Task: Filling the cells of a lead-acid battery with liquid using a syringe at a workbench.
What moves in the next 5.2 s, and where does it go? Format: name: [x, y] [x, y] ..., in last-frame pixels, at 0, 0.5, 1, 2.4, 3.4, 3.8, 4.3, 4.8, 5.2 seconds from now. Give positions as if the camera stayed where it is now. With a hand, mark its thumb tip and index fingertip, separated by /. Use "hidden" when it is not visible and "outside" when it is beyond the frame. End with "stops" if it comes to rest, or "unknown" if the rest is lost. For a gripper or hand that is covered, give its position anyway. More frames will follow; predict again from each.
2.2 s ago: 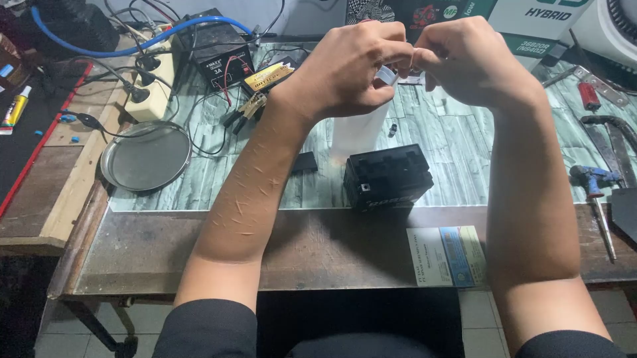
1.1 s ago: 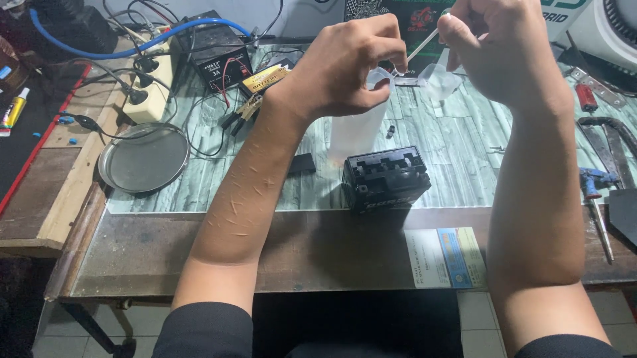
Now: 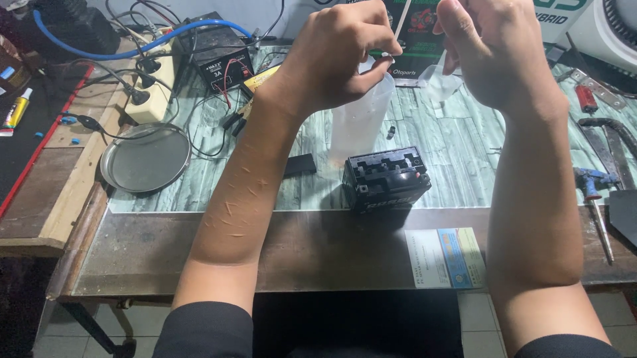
slim clear syringe with long white plunger: [391, 57] [385, 46] [391, 44] [504, 104] [421, 137] [403, 143] [415, 144] stops
left hand: [388, 60]/[393, 57] [362, 30]/[391, 25] [377, 42]/[397, 26] unknown
right hand: [440, 0]/[451, 35] [415, 29]/[437, 51] [385, 76]/[409, 60] [487, 101]/[470, 108] [402, 144]/[398, 146] [388, 151]/[395, 154] [389, 152]/[406, 164] [386, 153]/[391, 165] [389, 151]/[391, 169]

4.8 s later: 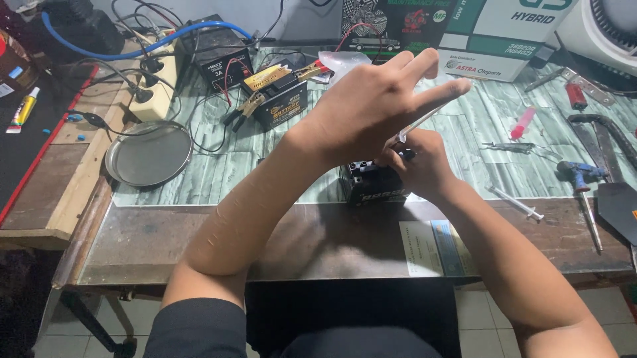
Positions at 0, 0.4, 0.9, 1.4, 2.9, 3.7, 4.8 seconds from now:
slim clear syringe with long white plunger: [398, 138] [402, 139] [396, 135] [395, 136] hidden [374, 30] [365, 53]
left hand: [389, 125]/[460, 84] [408, 105]/[468, 91] [406, 87]/[455, 74] [394, 95]/[433, 86] [417, 97]/[405, 93] [371, 25]/[363, 9] [373, 30]/[374, 20]
right hand: [378, 147]/[382, 158] [380, 145]/[383, 162] [381, 145]/[382, 154] [382, 143]/[383, 157] [391, 117]/[398, 116] [377, 38]/[396, 56] [374, 41]/[373, 41]

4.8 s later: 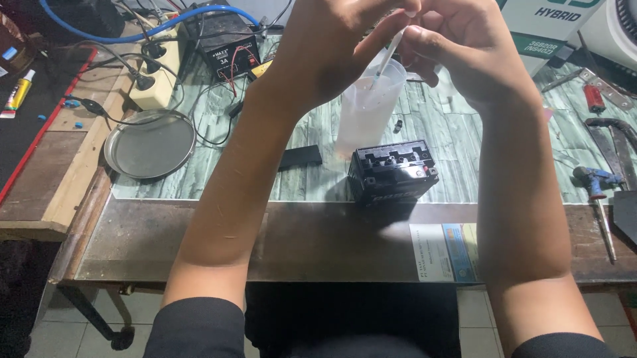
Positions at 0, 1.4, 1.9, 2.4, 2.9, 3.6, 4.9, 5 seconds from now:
slim clear syringe with long white plunger: [394, 44] [384, 48] [385, 50] [390, 47] [391, 49] [397, 39] [465, 83] [447, 93]
left hand: [406, 19]/[406, 7] [396, 5]/[392, 2] [398, 1]/outside [403, 5]/outside [411, 21]/[402, 13] [430, 43]/[404, 4] [360, 97]/[342, 75] [360, 99]/[339, 76]
right hand: [406, 31]/[403, 31] [385, 59]/[396, 52] [380, 66]/[393, 61] [383, 72]/[394, 65] [380, 72]/[400, 64] [378, 71]/[413, 66] [475, 77]/[473, 71] [450, 93]/[442, 80]

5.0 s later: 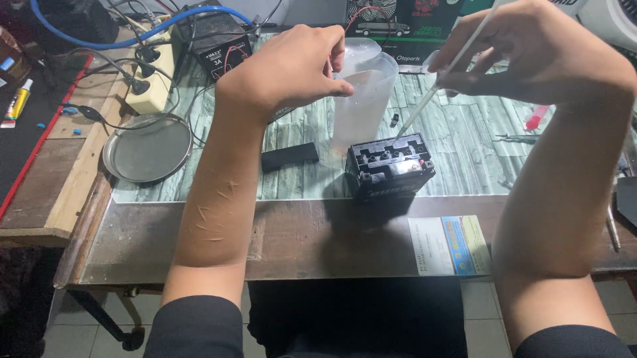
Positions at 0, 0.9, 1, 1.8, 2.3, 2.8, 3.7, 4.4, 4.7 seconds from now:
slim clear syringe with long white plunger: [439, 85] [403, 106] [405, 103] [404, 105] [403, 105] [405, 103] [411, 30] [381, 65] [371, 77]
left hand: [352, 94]/[330, 72] [399, 90]/[427, 40] [408, 84]/[435, 25] [415, 85]/[422, 35] [411, 83]/[415, 62] [403, 88]/[416, 65] [411, 51]/[401, 24] [391, 62]/[375, 55] [387, 58]/[392, 45]
right hand: [442, 85]/[433, 72] [427, 105]/[420, 105] [422, 104]/[420, 95] [416, 101]/[420, 103] [424, 96]/[410, 89] [430, 96]/[420, 87] [415, 18]/[416, 12] [383, 47]/[411, 51] [380, 39]/[405, 50]

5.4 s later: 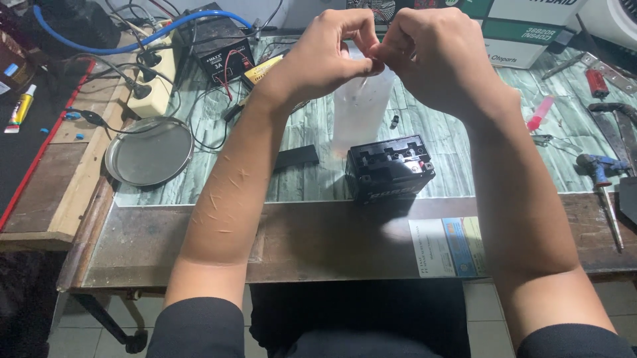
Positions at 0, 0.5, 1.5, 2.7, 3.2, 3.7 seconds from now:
slim clear syringe with long white plunger: [368, 74] [375, 63] [401, 24] [483, 109] [467, 114] [452, 114]
left hand: [381, 71]/[369, 59] [389, 70]/[375, 61] [414, 22]/[405, 20] unknown
right hand: [374, 50]/[405, 56] [393, 20]/[421, 30] [393, 15]/[378, 42] [603, 56]/[507, 134] [562, 51]/[489, 134] [498, 72]/[458, 97]

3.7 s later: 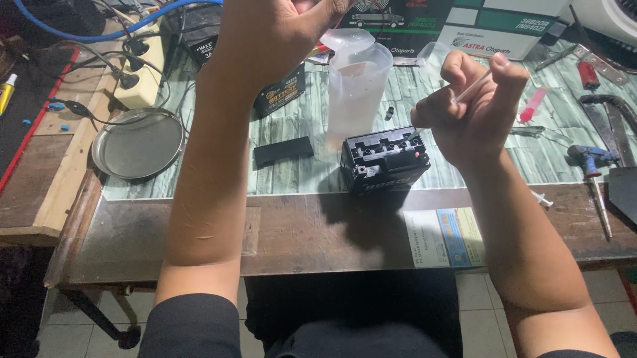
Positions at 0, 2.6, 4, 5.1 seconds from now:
slim clear syringe with long white plunger: [448, 104] [361, 45] [479, 89] [460, 112]
left hand: outside/[294, 25] [368, 62]/[354, 56] unknown

